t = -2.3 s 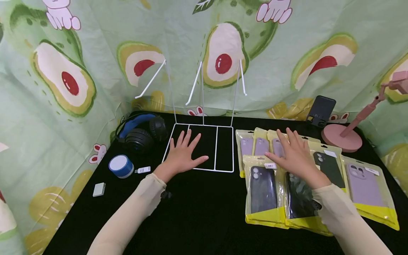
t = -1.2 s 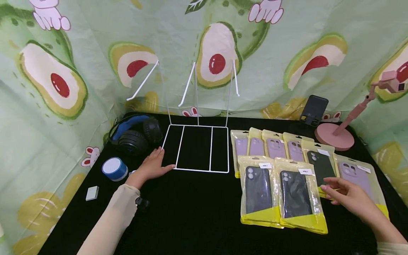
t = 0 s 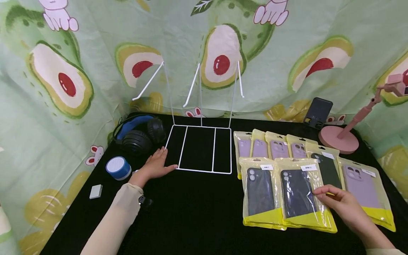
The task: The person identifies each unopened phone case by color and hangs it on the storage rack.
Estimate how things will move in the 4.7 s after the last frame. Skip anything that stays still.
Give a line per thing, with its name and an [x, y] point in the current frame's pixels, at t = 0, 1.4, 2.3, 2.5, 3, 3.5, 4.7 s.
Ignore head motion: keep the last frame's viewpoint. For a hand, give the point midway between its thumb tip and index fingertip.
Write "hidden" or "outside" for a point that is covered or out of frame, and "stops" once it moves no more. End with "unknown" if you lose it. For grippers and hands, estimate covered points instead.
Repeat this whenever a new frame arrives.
black phone case in yellow packaging: [301, 194] [242, 135] [195, 138] [195, 127] [200, 103] [200, 97] [200, 97]
right hand: [311, 192] [262, 142] [215, 141] [212, 131] [214, 108] [216, 113] [275, 172]

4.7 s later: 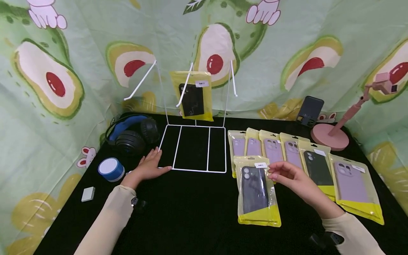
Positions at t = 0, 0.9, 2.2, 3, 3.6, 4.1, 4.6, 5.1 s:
black phone case in yellow packaging: [256, 191] [256, 192] [235, 167] [187, 143] [190, 125] [191, 108] [192, 102] [192, 102]
right hand: [269, 170] [268, 186] [251, 168] [207, 146] [207, 127] [207, 114] [220, 123] [249, 134]

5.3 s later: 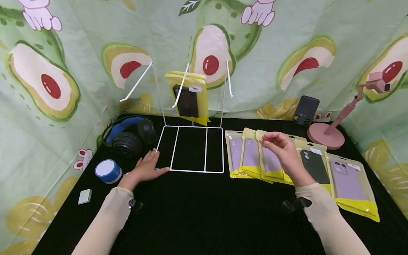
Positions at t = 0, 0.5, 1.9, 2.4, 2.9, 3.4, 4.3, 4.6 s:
purple phone case in yellow packaging: [350, 184] [350, 184] [350, 177] [334, 145] [276, 128] [237, 130] [230, 100] [229, 96]
right hand: [263, 138] [325, 155] [358, 175] [342, 149] [287, 132] [250, 137] [238, 104] [237, 101]

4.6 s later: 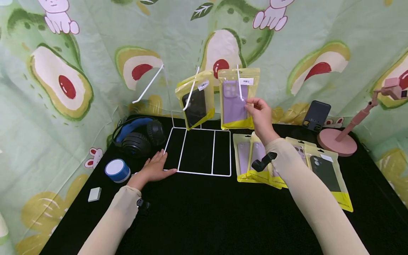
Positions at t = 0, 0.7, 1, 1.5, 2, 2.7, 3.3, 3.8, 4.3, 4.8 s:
black phone case in yellow packaging: [327, 175] [327, 175] [327, 175] [327, 175] [327, 175] [326, 178] [321, 179] [331, 171] [303, 157] [251, 160]
right hand: [246, 104] [275, 128] [299, 143] [332, 163] [339, 170] [331, 171] [327, 173] [338, 160] [315, 149] [269, 153]

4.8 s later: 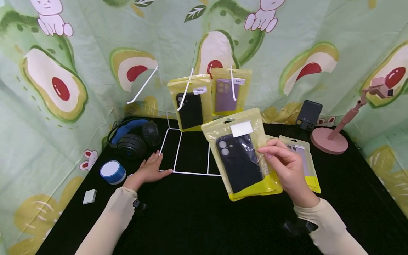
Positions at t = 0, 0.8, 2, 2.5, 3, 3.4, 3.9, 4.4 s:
black phone case in yellow packaging: [241, 157] [192, 145] [189, 113] stops
purple phone case in yellow packaging: [302, 159] [302, 159] [302, 159] [302, 159] [302, 159] [302, 159] [302, 159] [293, 164]
right hand: [262, 152] [213, 139] [211, 121] [231, 132] [269, 148] [301, 155] [312, 160] [306, 162]

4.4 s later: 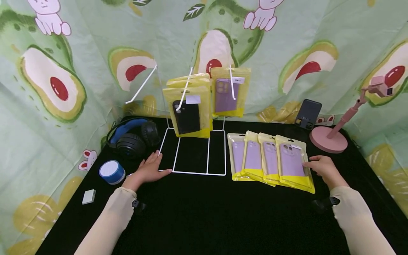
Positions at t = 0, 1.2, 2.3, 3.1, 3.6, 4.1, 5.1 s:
purple phone case in yellow packaging: [293, 162] [286, 142] [238, 132] [232, 102] [231, 96] stops
right hand: [305, 161] [298, 136] [252, 127] [242, 104] [251, 114] [272, 132] [290, 156]

